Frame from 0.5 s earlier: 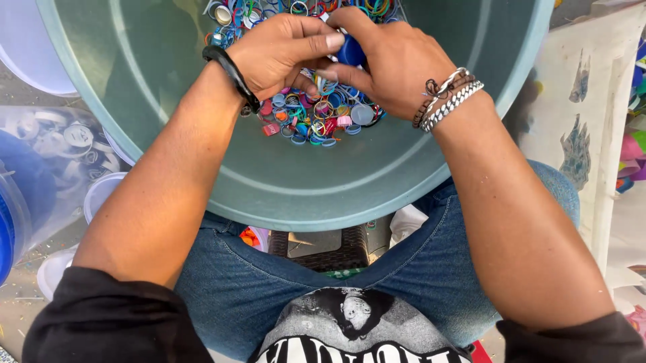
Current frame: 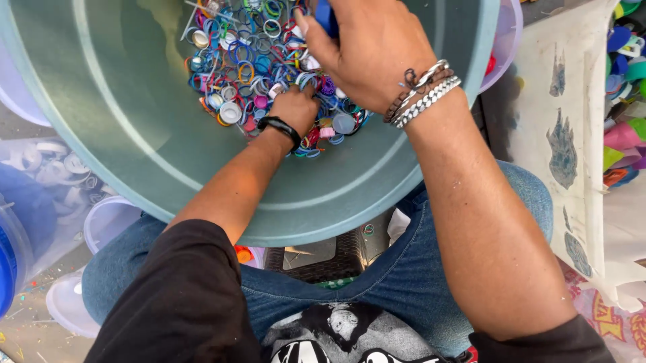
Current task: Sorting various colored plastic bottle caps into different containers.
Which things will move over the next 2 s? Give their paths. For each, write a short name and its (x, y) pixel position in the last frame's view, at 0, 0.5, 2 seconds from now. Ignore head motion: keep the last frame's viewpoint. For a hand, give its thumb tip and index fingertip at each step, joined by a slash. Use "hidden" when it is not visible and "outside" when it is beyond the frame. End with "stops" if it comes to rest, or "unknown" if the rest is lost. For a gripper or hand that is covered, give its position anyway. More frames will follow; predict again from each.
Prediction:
dark blue bottle cap: (324, 15) (319, 20) (306, 71)
left hand: (307, 109)/(308, 108) (288, 113)/(283, 105) unknown
right hand: (305, 25)/outside (299, 31)/(312, 8) (296, 93)/(310, 62)

